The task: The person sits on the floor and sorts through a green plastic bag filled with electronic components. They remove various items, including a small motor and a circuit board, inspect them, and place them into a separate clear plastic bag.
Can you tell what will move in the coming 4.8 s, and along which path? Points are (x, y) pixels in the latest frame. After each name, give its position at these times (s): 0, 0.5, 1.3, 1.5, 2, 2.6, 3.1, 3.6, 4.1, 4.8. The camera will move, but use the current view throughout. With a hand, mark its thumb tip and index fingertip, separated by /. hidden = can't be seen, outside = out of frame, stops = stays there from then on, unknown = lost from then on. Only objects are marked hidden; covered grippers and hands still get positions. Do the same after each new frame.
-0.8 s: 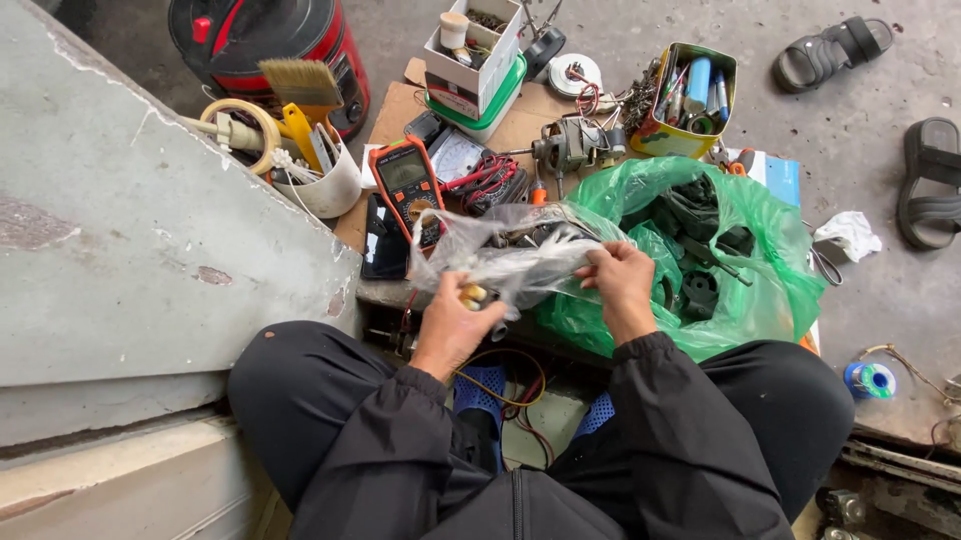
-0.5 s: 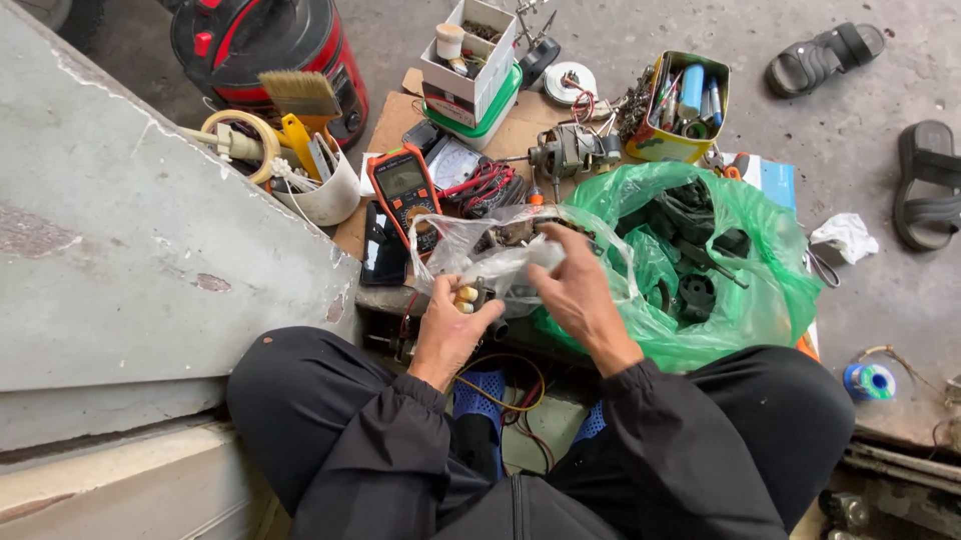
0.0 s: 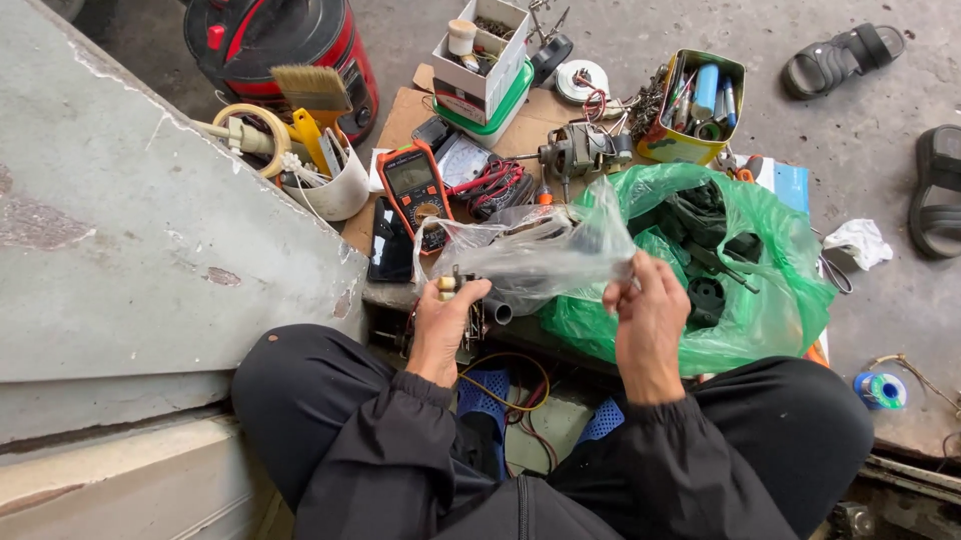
clear plastic bag: (533, 262) (524, 329) (513, 315) (499, 316) (504, 316) (482, 280) (513, 192) (516, 148) stops
switch assembly with cream buttons: (463, 300) (453, 364) (465, 327) (434, 310) (492, 323) (489, 280) (498, 201) (503, 181) stops
black switch assembly with blue buttons: hidden (559, 240) (559, 240) (559, 240) (559, 240) (559, 240) (585, 203) (643, 218) (671, 247) (697, 151)
left hand: (492, 285)/(462, 282) (468, 346)/(475, 321) (481, 310)/(459, 296) (454, 299)/(386, 268) (515, 295)/(517, 306) (471, 207)/(439, 229) (532, 90)/(518, 88) (541, 201)/(526, 221) (645, 210)/(657, 204) (675, 105)/(676, 108)
right hand: (637, 258)/(628, 267) (552, 330)/(580, 334) (550, 279)/(542, 271) (551, 282)/(548, 276) (548, 269)/(536, 259) (575, 262)/(580, 232) (583, 213)/(587, 207) (637, 226)/(637, 225) (673, 242)/(636, 246) (770, 263)/(744, 249)

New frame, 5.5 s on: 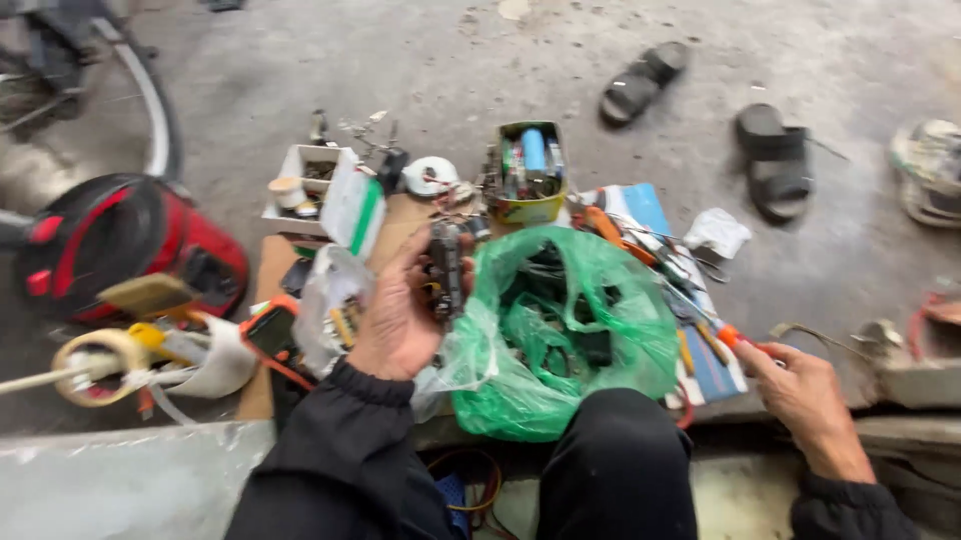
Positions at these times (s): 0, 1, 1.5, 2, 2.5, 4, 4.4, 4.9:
black switch assembly with blue buttons: (444, 273) (403, 286) (422, 288) (432, 286) (443, 286) (442, 274) (444, 279) (454, 279)
green plastic bag of components: (563, 330) (563, 330) (558, 338) (511, 313) (513, 307) (520, 310) stops
orange-handled screwdriver: (724, 334) (710, 301) (720, 273) stops
red-handled scissors: (680, 402) (680, 402) (680, 402) (680, 402) (680, 402) (652, 369) (669, 336) (692, 327)
gray finned heat sink: (656, 296) (656, 296) (656, 296) (656, 296) (656, 296) (656, 296) (675, 287) (684, 273)
yellow-handled cutters: (695, 345) (695, 345) (695, 345) (695, 345) (695, 345) (695, 345) (717, 325) (728, 315)
left hand: (421, 231)/(448, 229) (382, 241)/(399, 245) (405, 243)/(416, 242) (416, 238)/(427, 240) (428, 239)/(446, 244) (426, 230)/(435, 232) (428, 233)/(438, 236) (437, 231)/(446, 234)
right hand: (738, 349)/(738, 360) (721, 312)/(711, 300) (627, 314)/(634, 285) (506, 284)/(504, 251) (542, 272)/(532, 253) (646, 393)/(673, 375) (666, 361)/(680, 341) (634, 354)/(644, 338)

